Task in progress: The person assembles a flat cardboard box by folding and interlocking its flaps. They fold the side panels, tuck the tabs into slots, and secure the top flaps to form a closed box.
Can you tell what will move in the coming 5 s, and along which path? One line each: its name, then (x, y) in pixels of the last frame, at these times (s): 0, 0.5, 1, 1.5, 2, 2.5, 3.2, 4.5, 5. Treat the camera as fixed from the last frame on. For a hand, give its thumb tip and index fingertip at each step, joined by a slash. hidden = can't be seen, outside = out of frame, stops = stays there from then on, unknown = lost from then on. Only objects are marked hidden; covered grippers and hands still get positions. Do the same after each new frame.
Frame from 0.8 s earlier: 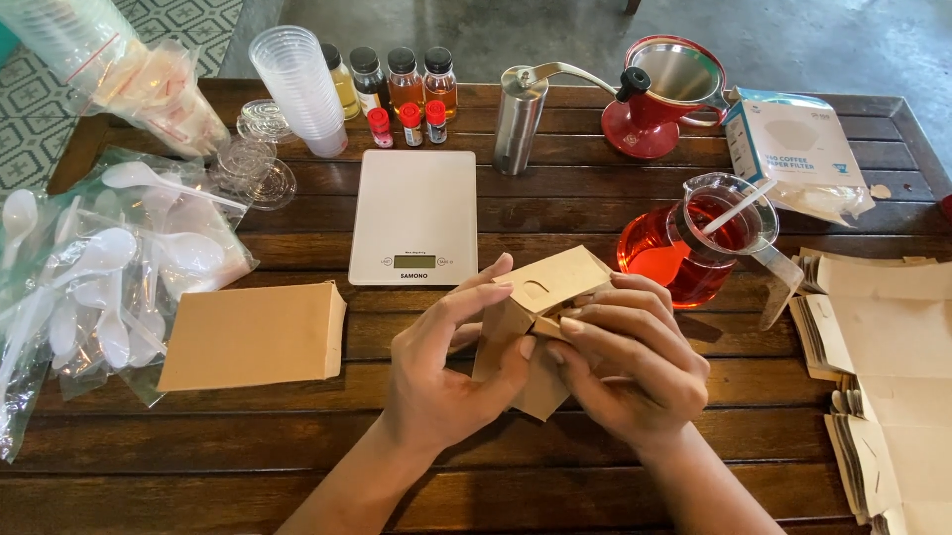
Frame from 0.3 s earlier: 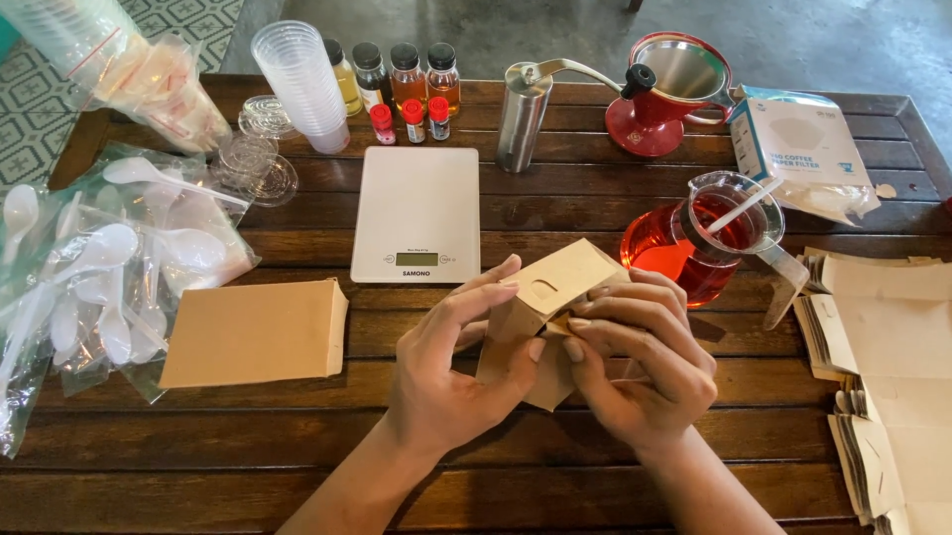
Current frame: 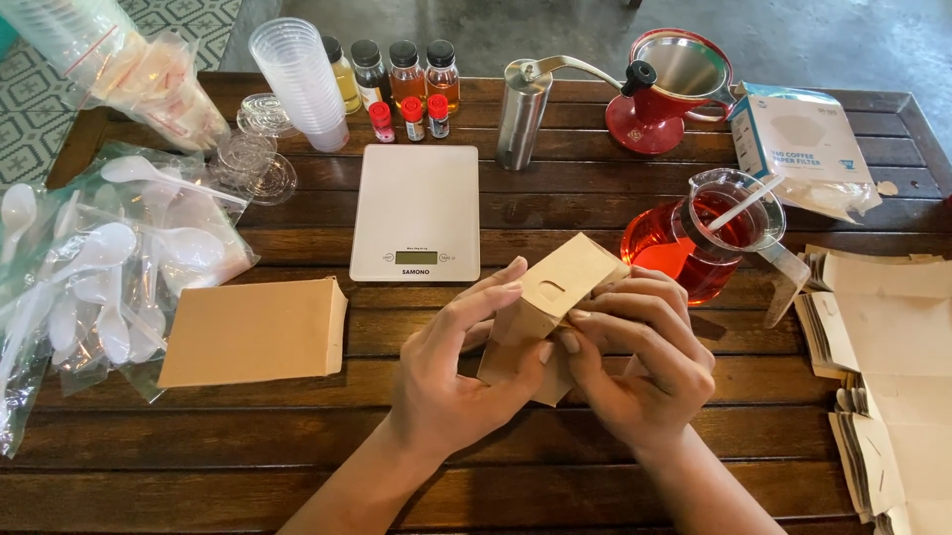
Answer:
brown cardboard box: (553, 315) (554, 310) (553, 304) (556, 318) (578, 310) (586, 291) (516, 285) (520, 271) (514, 268)
left hand: (543, 350)/(516, 290) (535, 344)/(494, 278) (545, 351)/(505, 288) (524, 360)/(466, 245) (564, 385)/(495, 239) (560, 394)/(511, 235) (447, 310)/(427, 221) (386, 266)/(435, 206) (430, 292)/(428, 206)
right hand: (566, 326)/(578, 322) (577, 341)/(588, 330) (565, 338)/(580, 333) (591, 325)/(624, 228) (584, 332)/(642, 235) (616, 321)/(674, 219) (592, 322)/(614, 241) (564, 328)/(614, 294) (612, 296)/(625, 212)

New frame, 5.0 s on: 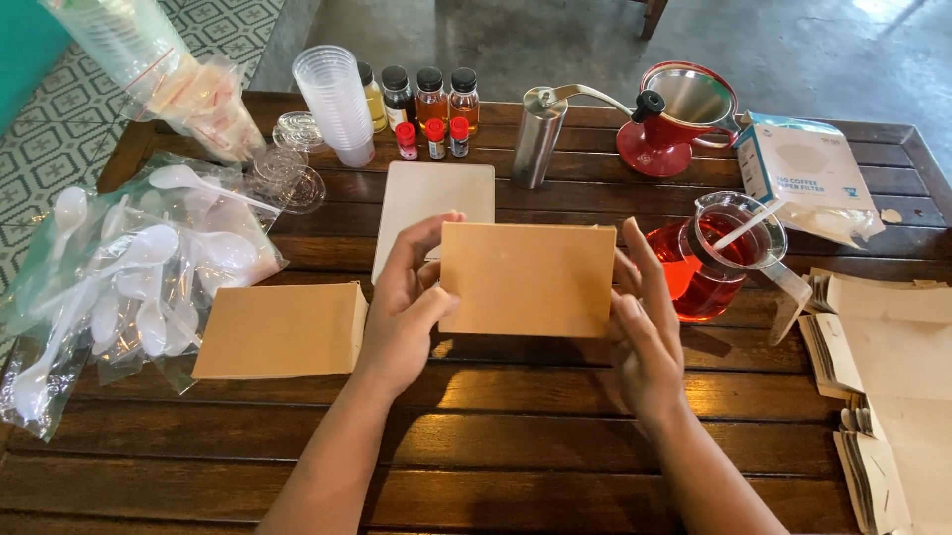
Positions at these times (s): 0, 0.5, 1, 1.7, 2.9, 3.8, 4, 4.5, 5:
brown cardboard box: (527, 279) (524, 279) (465, 374) (262, 417) stops
left hand: (449, 297)/(450, 217) (459, 281)/(446, 222) (395, 433)/(364, 354) (239, 518)/(149, 445) (299, 476)/(220, 410) (539, 317)/(532, 348) (528, 304)/(524, 338) (498, 296)/(520, 336) (474, 289)/(525, 325)
right hand: (620, 305)/(634, 228) (592, 297)/(601, 237) (521, 375)/(504, 304) (515, 352)/(497, 323) (498, 370)/(485, 330) (570, 305)/(598, 331) (557, 301)/(575, 310) (407, 140)/(414, 111) (307, 89)/(301, 27)

